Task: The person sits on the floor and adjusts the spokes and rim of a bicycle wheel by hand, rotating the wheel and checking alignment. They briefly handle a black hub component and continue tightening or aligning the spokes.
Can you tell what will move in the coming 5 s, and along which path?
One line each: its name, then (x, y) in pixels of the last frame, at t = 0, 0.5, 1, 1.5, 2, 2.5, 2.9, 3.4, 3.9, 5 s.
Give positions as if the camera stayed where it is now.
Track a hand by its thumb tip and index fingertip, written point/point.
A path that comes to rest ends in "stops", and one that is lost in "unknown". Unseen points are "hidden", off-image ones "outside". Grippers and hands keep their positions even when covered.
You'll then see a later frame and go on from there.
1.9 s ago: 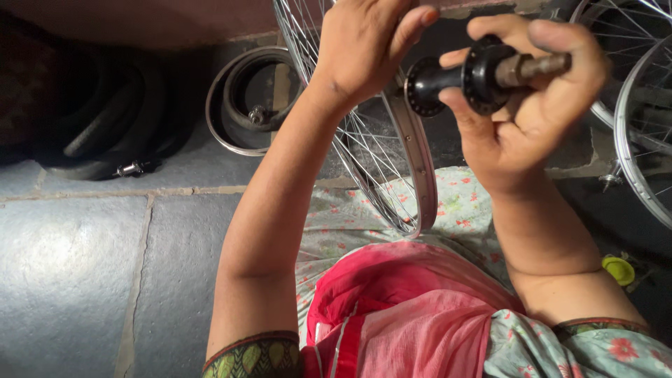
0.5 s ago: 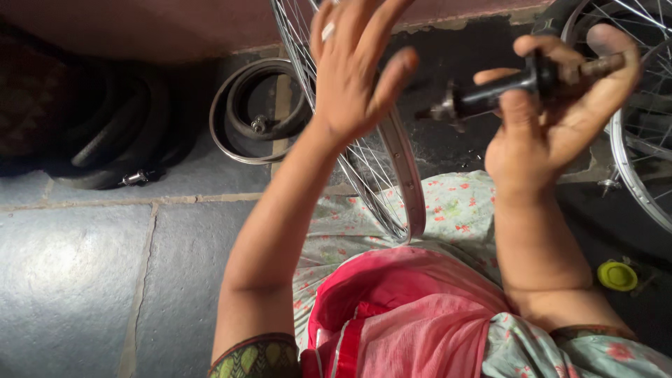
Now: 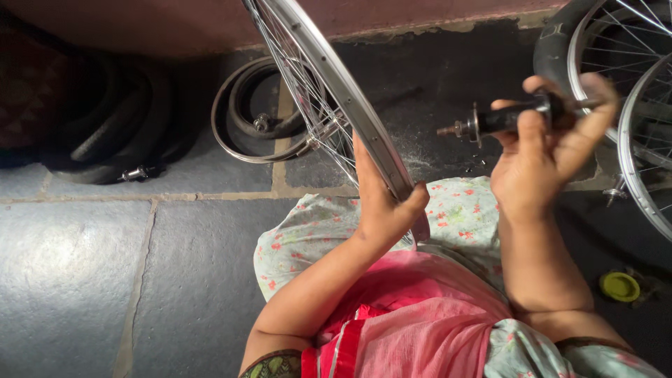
silver spoked bicycle wheel: (334, 121) (333, 121) (333, 122) (326, 121) (311, 111) (305, 112) (317, 117) (325, 111) (314, 116) (321, 120)
black bicycle hub with axle: (512, 119) (443, 135) (495, 135) (519, 125) (483, 149) (462, 163) (451, 170) stops
left hand: (421, 185)/(365, 125) (422, 183)/(375, 122) (422, 186)/(381, 126) (388, 193)/(342, 124) (303, 203)/(267, 125) (297, 209)/(255, 128) (309, 212)/(282, 136) (300, 179)/(260, 98) (303, 184)/(304, 154) (313, 199)/(313, 170)
right hand: (528, 111)/(583, 89) (418, 157)/(502, 97) (443, 157)/(559, 99) (486, 127)/(598, 87) (431, 162)/(417, 151) (422, 170)/(411, 164) (357, 157)/(337, 144) (351, 174)/(346, 165) (325, 131)/(311, 118) (317, 130)/(306, 126)

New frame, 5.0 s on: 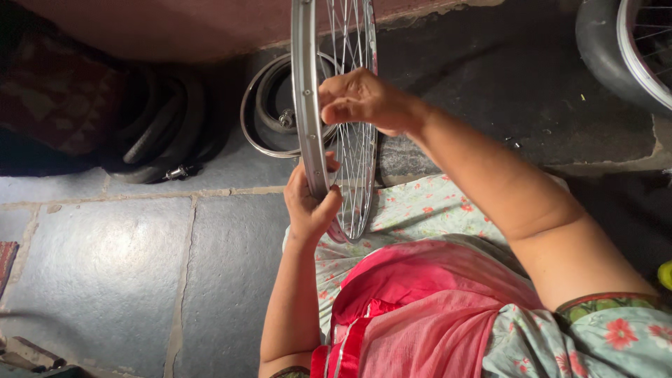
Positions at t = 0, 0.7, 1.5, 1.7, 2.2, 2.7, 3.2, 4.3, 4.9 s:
silver spoked bicycle wheel: (334, 110) (340, 106) (336, 108) (330, 108) (329, 110) (329, 110) (329, 112) (330, 114) (315, 117)
left hand: (331, 189)/(329, 160) (346, 199)/(340, 173) (349, 159)/(319, 118) (345, 157)/(310, 121) (342, 166)/(316, 127) (348, 166)/(322, 130) (348, 172)/(318, 133) (354, 176)/(329, 138) (302, 180)/(277, 131)
right hand: (329, 120)/(319, 117) (345, 70)/(336, 84) (345, 125)/(341, 132) (340, 128)/(336, 136) (336, 131)/(336, 139) (343, 134)/(339, 139) (339, 136)/(336, 142) (347, 153)/(340, 137) (399, 123)/(397, 113)

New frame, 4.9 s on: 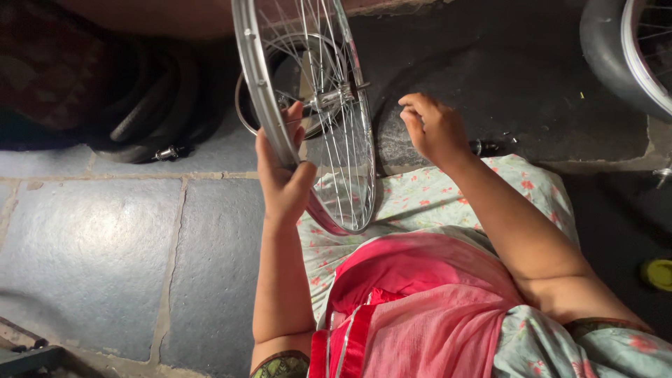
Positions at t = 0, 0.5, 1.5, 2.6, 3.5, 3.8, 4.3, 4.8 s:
silver spoked bicycle wheel: (320, 100) (348, 98) (383, 92) (368, 69) (385, 66) (405, 69) (395, 100) (360, 112)
left hand: (303, 166)/(280, 113) (305, 194)/(294, 140) (326, 193)/(328, 137) (287, 135)/(282, 75) (357, 144)/(358, 78) (403, 144)/(408, 88) (431, 178)/(423, 129) (443, 151)/(417, 107)
right hand: (404, 112)/(404, 101) (403, 105)/(401, 98) (400, 93)/(401, 85) (519, 154)/(513, 139) (525, 148)/(525, 145) (579, 118)/(580, 113) (472, 139)/(476, 133) (418, 115)/(418, 106)

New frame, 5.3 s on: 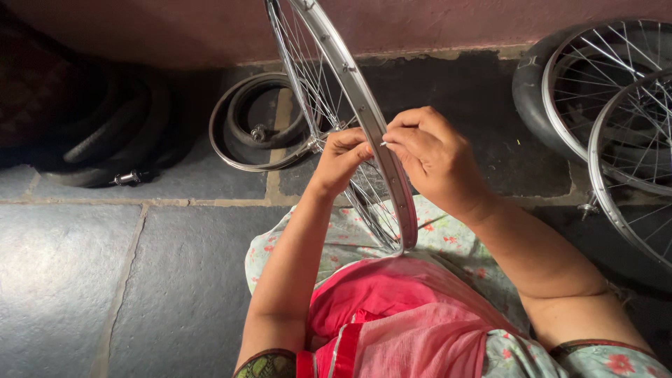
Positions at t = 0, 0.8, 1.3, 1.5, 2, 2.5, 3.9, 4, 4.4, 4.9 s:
silver spoked bicycle wheel: (346, 131) (345, 131) (340, 130) (340, 133) (337, 132) (336, 133) (332, 128) (334, 126) (338, 130) (336, 132)
left hand: (371, 148)/(379, 142) (382, 146)/(386, 142) (380, 148)/(382, 145) (380, 151)/(382, 147) (401, 189)/(387, 133) (406, 178)/(385, 129) (403, 228)/(399, 185) (401, 230)/(397, 184) (404, 230)/(398, 187) (402, 232)/(398, 197)
right hand: (392, 144)/(391, 135) (399, 140)/(396, 134) (398, 142)/(391, 134) (395, 147)/(389, 138) (395, 147)/(387, 136) (399, 154)/(388, 142) (405, 221)/(397, 209) (407, 221)/(399, 207) (397, 217)/(393, 208) (402, 222)/(398, 213)

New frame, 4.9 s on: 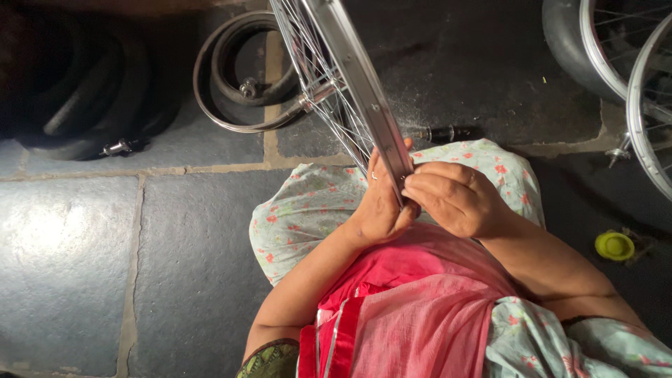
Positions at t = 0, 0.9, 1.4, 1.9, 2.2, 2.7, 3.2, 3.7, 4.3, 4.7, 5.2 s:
left hand: (412, 199)/(408, 163) (414, 205)/(405, 175) (415, 206)/(412, 171) (416, 210)/(413, 177) (416, 210)/(413, 175) (420, 209)/(417, 178) (418, 210)/(420, 177) (419, 211)/(420, 184) (413, 214)/(415, 182) (399, 225)/(362, 176) (410, 188)/(350, 149)
right hand: (414, 193)/(409, 184) (422, 204)/(414, 193) (423, 205)/(413, 195) (410, 200)/(416, 181) (403, 145)/(399, 132) (403, 146)/(399, 137) outside outside outside (366, 38)/(353, 31) (380, 132)/(372, 125)

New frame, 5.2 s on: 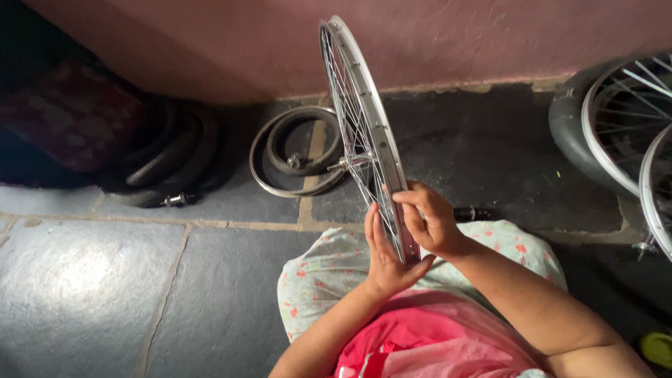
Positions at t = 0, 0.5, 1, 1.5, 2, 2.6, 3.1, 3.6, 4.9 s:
silver spoked bicycle wheel: (365, 159) (368, 164) (369, 164) (367, 162) (355, 157) (368, 158) (377, 161) (367, 173) (367, 167)
left hand: (432, 258)/(379, 215) (438, 256)/(403, 202) (442, 264)/(414, 209) (440, 267)/(427, 229) (437, 263)/(383, 212) (441, 249)/(406, 188) (432, 263)/(402, 212) (435, 254)/(437, 244) (453, 267)/(455, 231)
right hand: (406, 203)/(399, 196) (438, 200)/(431, 180) (420, 175)/(406, 162) (419, 191)/(415, 185) (418, 222)/(418, 216) (437, 228)/(438, 215) (445, 238)/(448, 225) (449, 259)/(455, 245) (450, 246)/(451, 241)

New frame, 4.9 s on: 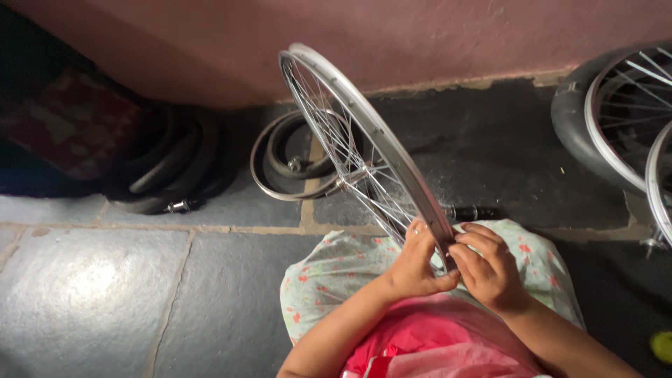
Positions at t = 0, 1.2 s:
left hand: (455, 269)/(455, 232) (445, 285)/(454, 272)
right hand: (451, 248)/(452, 243) (409, 176)/(406, 170)

